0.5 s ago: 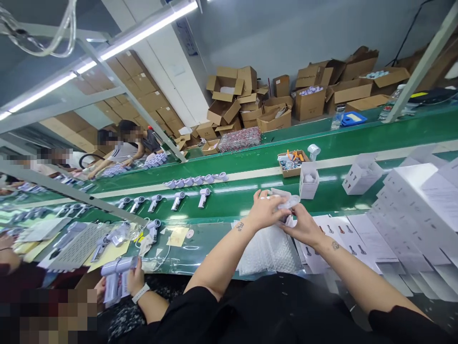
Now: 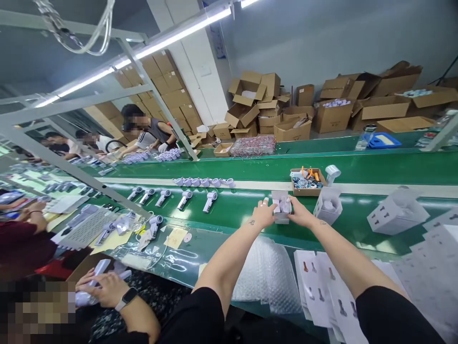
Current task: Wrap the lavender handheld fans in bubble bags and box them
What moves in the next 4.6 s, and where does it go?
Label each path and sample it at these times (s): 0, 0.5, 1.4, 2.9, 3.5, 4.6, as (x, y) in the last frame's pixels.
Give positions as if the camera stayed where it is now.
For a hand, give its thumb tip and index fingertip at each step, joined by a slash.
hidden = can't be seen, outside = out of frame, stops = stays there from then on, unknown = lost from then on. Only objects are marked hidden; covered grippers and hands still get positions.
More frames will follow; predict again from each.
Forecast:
lavender handheld fan: (283, 206) (292, 209) hidden hidden hidden hidden
clear bubble bag: (283, 205) (292, 208) hidden hidden hidden hidden
white product box: (281, 208) (288, 212) (293, 203) (332, 205) stops
lavender handheld fan: hidden hidden hidden (222, 243) (237, 280) (277, 315)
clear bubble bag: hidden hidden (264, 265) (174, 283) (218, 250) (256, 259)
right hand: (288, 215)/(284, 200) (296, 215)/(291, 204) (289, 211)/(289, 197) (211, 258)/(220, 243) (239, 282)/(238, 275) (270, 304)/(274, 284)

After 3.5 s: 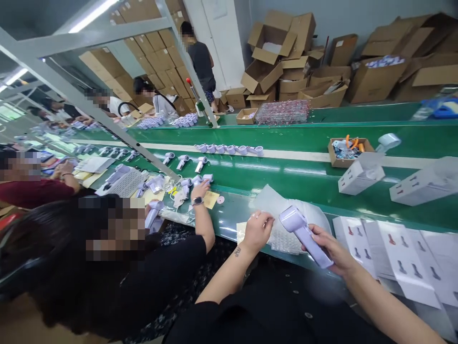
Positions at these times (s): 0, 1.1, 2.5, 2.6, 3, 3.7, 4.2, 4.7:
lavender handheld fan: (305, 235) (353, 266) (402, 294) (396, 287) (403, 260) (323, 191) (341, 164) (367, 161)
clear bubble bag: (273, 208) (324, 218) (383, 263) (396, 277) (409, 263) (320, 187) (340, 163) (366, 159)
white product box: hidden hidden hidden hidden hidden (388, 196) (347, 178) (351, 178)
left hand: (271, 220)/(274, 220) (316, 242)/(322, 245) (384, 272)/(371, 267) (391, 268)/(376, 256) (390, 261)/(381, 242) (309, 182)/(302, 184) (338, 163)/(328, 164) (359, 153)/(353, 152)
right hand: (310, 236)/(302, 231) (348, 257)/(340, 241) (407, 282)/(417, 298) (431, 286)/(435, 299) outside (412, 186)/(408, 185) (356, 170)/(356, 164) (359, 174)/(350, 168)

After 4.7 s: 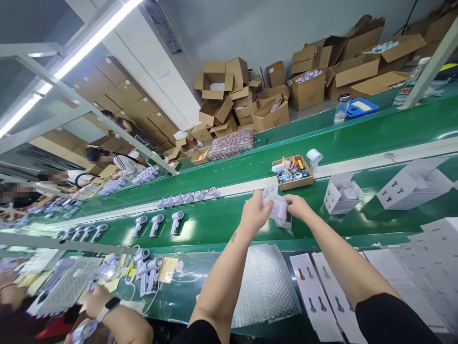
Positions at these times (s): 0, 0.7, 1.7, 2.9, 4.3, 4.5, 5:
lavender handheld fan: (276, 207) (269, 203) (292, 208) hidden hidden hidden hidden
clear bubble bag: (275, 204) (265, 201) (292, 208) (288, 202) hidden hidden hidden
white product box: (284, 214) (290, 217) (299, 210) (280, 212) (279, 269) stops
lavender handheld fan: hidden hidden hidden (201, 281) outside outside outside
clear bubble bag: hidden hidden hidden (248, 290) (283, 288) (275, 281) (274, 293)
left hand: (267, 201)/(262, 200) (255, 197)/(251, 200) (294, 219)/(295, 204) (238, 288)/(243, 286) (279, 301)/(286, 297) (270, 289)/(273, 291) (277, 310)/(276, 311)
right hand: (289, 208)/(281, 203) (292, 205)/(284, 200) (303, 214)/(300, 197) (287, 219)/(296, 192) outside/(302, 331) (292, 337)/(290, 318) (289, 343)/(291, 327)

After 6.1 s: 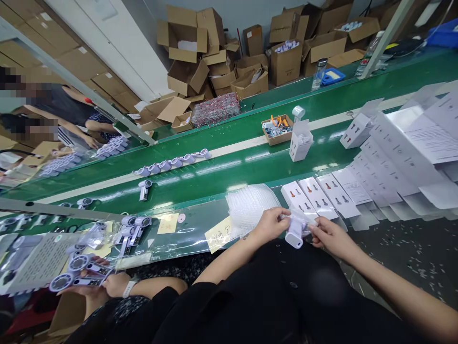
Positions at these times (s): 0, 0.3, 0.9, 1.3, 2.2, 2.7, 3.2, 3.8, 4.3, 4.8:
lavender handheld fan: (296, 230) (297, 225) (256, 207) (267, 194) (287, 163) (285, 169) hidden hidden hidden hidden
clear bubble bag: (309, 221) (296, 222) (254, 205) (265, 194) (289, 160) (287, 166) (283, 158) (279, 151) (275, 147) hidden
white product box: (315, 196) (315, 196) (317, 198) (299, 188) (289, 177) (291, 166) (286, 154) (288, 133) (278, 136) (281, 147)
clear bubble bag: hidden hidden hidden hidden hidden hidden hidden (267, 194) (259, 201) (256, 207)
left hand: (289, 219)/(292, 216) (287, 225)/(284, 198) (245, 198)/(244, 201) (251, 186)/(250, 188) (287, 164)/(283, 159) (291, 170)/(282, 166) (274, 172)/(277, 169) (277, 171)/(279, 170) (272, 213)/(274, 215) (271, 231)/(271, 226)
right hand: (306, 225)/(311, 227) (313, 218)/(313, 220) (323, 231)/(327, 231) (301, 179)/(300, 178) (286, 167)/(283, 168) (279, 184)/(281, 170) (277, 181)/(282, 165) (285, 159)/(283, 143) (278, 157)/(279, 138) (270, 205)/(276, 201)

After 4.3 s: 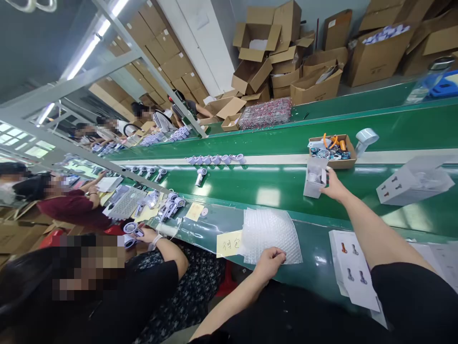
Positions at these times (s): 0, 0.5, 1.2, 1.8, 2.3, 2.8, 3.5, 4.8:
white product box: (315, 179) (339, 314) stops
clear bubble bag: (273, 236) (269, 238) (278, 249) (278, 259) (274, 262) (273, 268) (278, 278) (265, 264)
left hand: (284, 256)/(287, 257) (277, 273)/(279, 266) (283, 266)/(281, 266) (277, 267)/(278, 262) (268, 266)/(271, 267) (269, 271)/(272, 272) (272, 282)/(271, 264) (260, 266)/(263, 266)
right hand: (315, 191)/(325, 167) (287, 241)/(296, 240) (297, 250)/(300, 249) (300, 254)/(302, 251) (293, 256)/(295, 252) (291, 259)/(293, 255) (292, 254)/(297, 254) (277, 265)/(284, 249)

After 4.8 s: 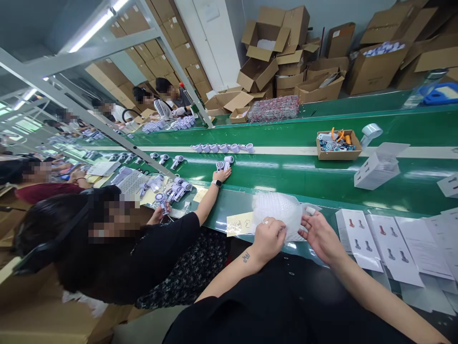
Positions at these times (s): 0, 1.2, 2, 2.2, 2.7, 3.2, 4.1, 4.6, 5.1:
right hand: (305, 221)/(307, 212) (295, 226)/(297, 225) (297, 226)/(296, 226) (296, 228)/(295, 229) (295, 229)/(294, 230) (296, 229)/(297, 234) (298, 229)/(299, 227) stops

